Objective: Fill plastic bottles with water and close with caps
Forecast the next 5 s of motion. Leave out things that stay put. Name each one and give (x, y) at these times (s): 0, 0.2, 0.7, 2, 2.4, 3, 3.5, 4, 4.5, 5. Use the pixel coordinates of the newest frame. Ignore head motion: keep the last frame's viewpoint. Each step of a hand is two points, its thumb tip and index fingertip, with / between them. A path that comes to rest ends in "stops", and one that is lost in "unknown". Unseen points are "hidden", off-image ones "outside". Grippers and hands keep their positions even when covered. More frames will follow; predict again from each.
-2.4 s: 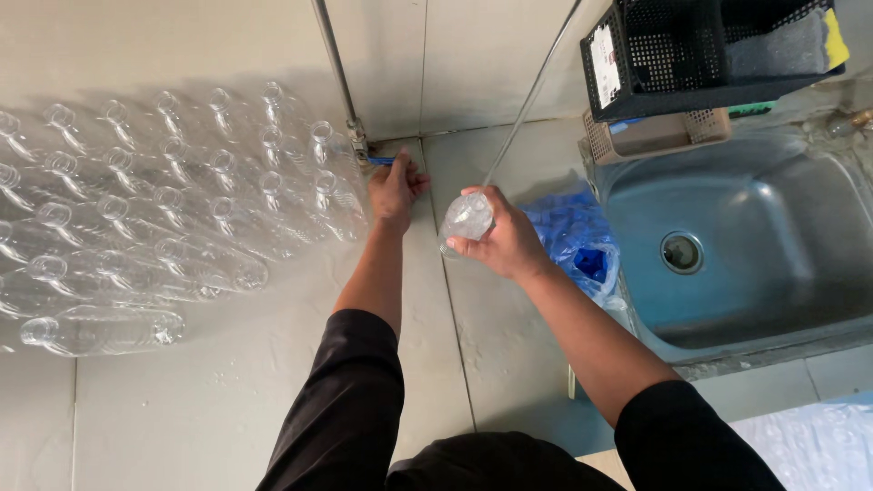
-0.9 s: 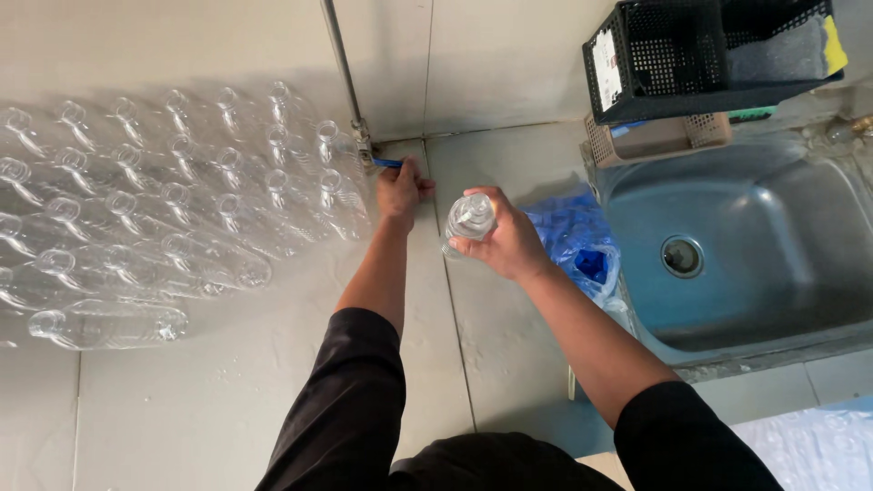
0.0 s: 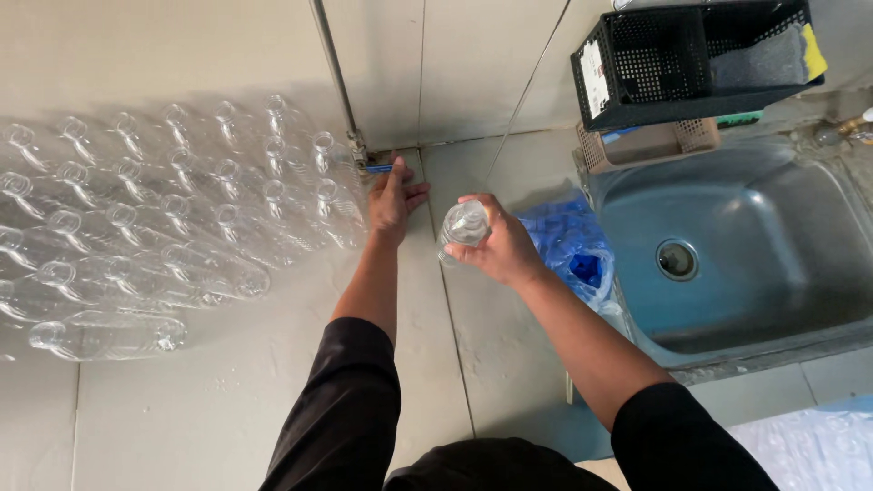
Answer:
clear plastic bottle: (464, 228) (464, 227) (464, 230) (461, 289) (471, 287) (476, 286) (477, 289) (470, 299) (464, 284) (461, 296)
blue bottle cap: hidden hidden hidden (596, 285) (509, 285) (483, 297) (482, 300) (480, 296) (474, 277) (468, 280)
left hand: (399, 157)/(406, 168) (409, 165)/(409, 170) (417, 207)/(408, 192) (496, 305)/(455, 264) (500, 306)/(465, 266) (500, 307)/(473, 270) (501, 311)/(476, 271) (497, 323)/(457, 264) (489, 319)/(471, 261) (500, 309)/(445, 261)
right hand: (449, 249)/(463, 204) (449, 249)/(464, 202) (455, 261)/(482, 198) (589, 294)/(606, 280) (511, 297)/(510, 280) (492, 303)/(477, 291) (488, 301)/(472, 297) (486, 309)/(475, 288) (480, 299)/(485, 270) (473, 301)/(483, 275)

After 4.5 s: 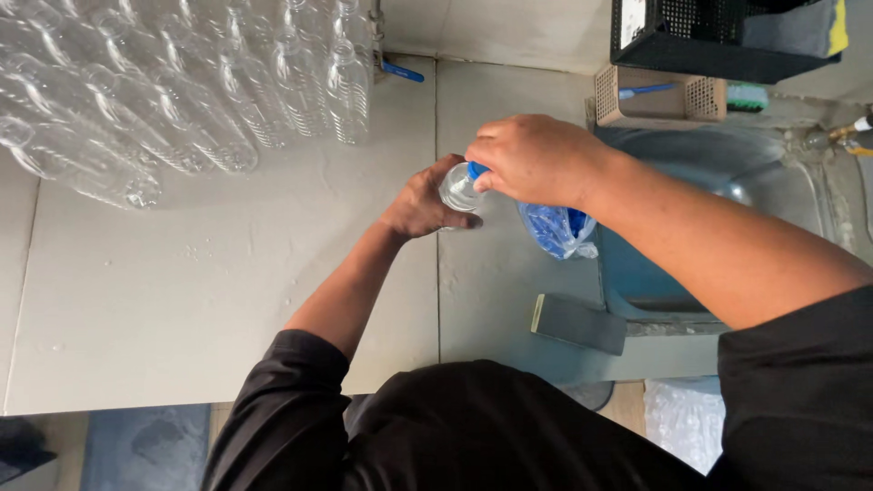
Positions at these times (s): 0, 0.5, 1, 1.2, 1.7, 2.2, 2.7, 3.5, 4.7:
clear plastic bottle: (461, 190) (458, 195) (454, 197) (458, 200) (459, 201) (460, 201) (462, 204) (462, 203) (449, 257)
blue bottle cap: (477, 170) (471, 173) (473, 172) (479, 173) (480, 178) (476, 176) (481, 185) (479, 177) (481, 199)
left hand: (479, 227)/(472, 169) (492, 218)/(447, 164) (486, 231)/(450, 173) (482, 229)/(453, 173) (477, 228)/(456, 182) (475, 228)/(456, 183) (476, 230)/(458, 184) (475, 229)/(460, 184) (421, 234)/(451, 216)
right hand: (478, 194)/(490, 166) (472, 195)/(487, 170) (475, 195)/(486, 172) (487, 191)/(484, 167) (489, 192)/(481, 175) (466, 199)/(495, 171) (482, 205)/(492, 169) (472, 193)/(489, 160) (456, 191)/(513, 200)

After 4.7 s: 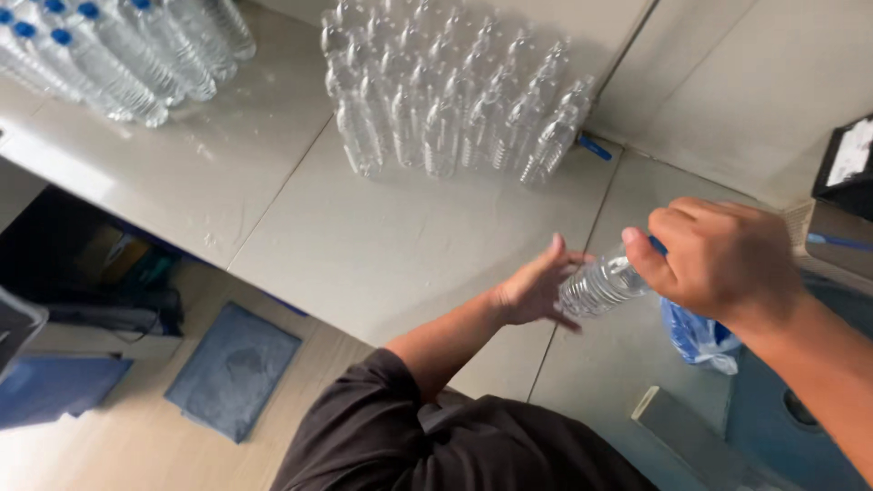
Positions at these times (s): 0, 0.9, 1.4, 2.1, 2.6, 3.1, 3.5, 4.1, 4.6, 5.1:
clear plastic bottle: (604, 284) (641, 295) (589, 297) (124, 96) (91, 43) (107, 50) (128, 59) (129, 68) stops
blue bottle cap: (655, 245) hidden hidden (76, 51) outside outside (81, 11) (83, 21) stops
left hand: (574, 266)/(602, 266) (549, 246)/(552, 258) (578, 307)/(550, 253) (210, 120)/(170, 101) (185, 91)/(145, 85) (195, 105)/(170, 100) (197, 110)/(181, 111) (196, 113)/(185, 111) (306, 167)/(302, 162) (395, 161)/(345, 155)
right hand: (636, 231)/(685, 257) (655, 231)/(688, 258) (583, 234)/(606, 246) (361, 253)/(369, 260) (310, 251)/(320, 259) (315, 261)/(325, 269) (323, 263)/(331, 272) (325, 265)/(334, 274) (402, 267)/(407, 271) (592, 360)/(589, 365)

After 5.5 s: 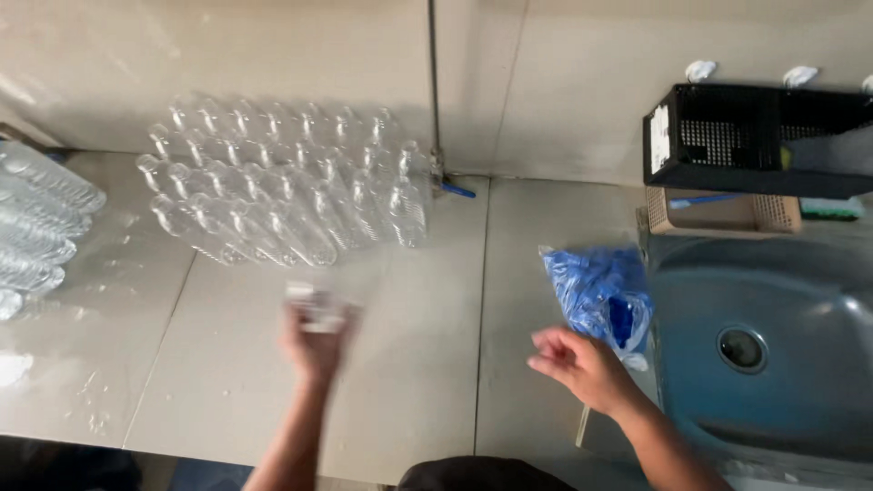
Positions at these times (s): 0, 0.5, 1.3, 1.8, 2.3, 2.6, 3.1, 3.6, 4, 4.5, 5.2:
clear plastic bottle: (316, 308) (509, 243) stops
blue valve lever: (458, 191) (454, 189) (449, 182) stops
left hand: (309, 310)/(310, 304) (466, 196)/(469, 207) (470, 186)/(466, 191) (467, 177)/(464, 190) (460, 173)/(462, 188) stops
right hand: (530, 366)/(535, 347) (488, 263)/(513, 232) (484, 263)/(508, 229) stops

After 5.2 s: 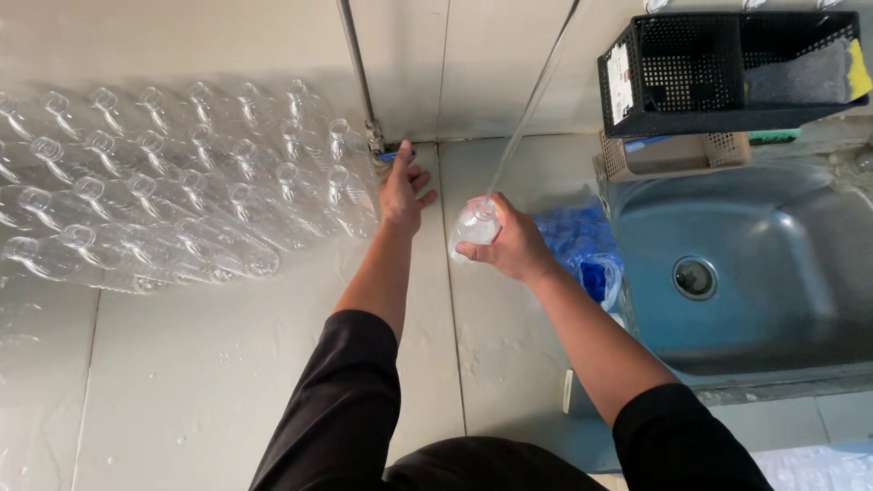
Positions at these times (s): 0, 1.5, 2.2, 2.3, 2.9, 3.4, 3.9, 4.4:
left hand: (407, 143)/(414, 157) (420, 153)/(418, 161) (420, 153)/(419, 161) (418, 152)/(417, 162) (418, 151)/(417, 162) (419, 151)/(417, 161) (423, 155)/(416, 161) (424, 158)/(417, 162)

